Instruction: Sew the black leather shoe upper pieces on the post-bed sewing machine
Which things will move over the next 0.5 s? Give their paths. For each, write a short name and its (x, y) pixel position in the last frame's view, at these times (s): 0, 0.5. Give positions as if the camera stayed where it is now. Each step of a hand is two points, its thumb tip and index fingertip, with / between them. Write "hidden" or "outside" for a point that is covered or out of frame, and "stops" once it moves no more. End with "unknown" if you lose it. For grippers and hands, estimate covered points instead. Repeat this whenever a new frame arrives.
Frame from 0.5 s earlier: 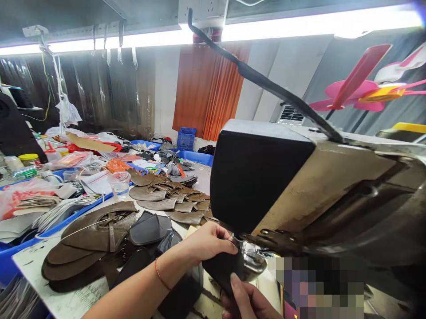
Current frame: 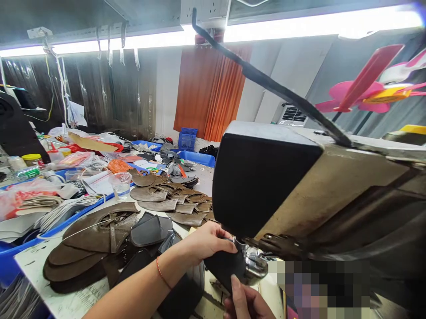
black leather shoe upper piece: (226, 266) (226, 252)
left hand: (238, 252)/(236, 250) (235, 238)/(236, 237)

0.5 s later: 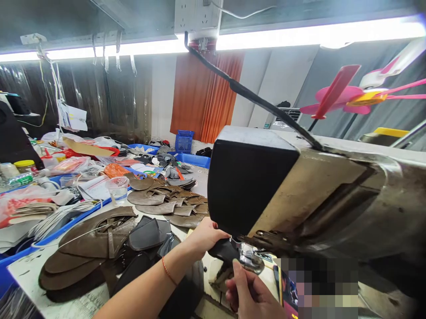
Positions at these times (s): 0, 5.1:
left hand: (233, 237)/(233, 236) (240, 251)/(234, 252)

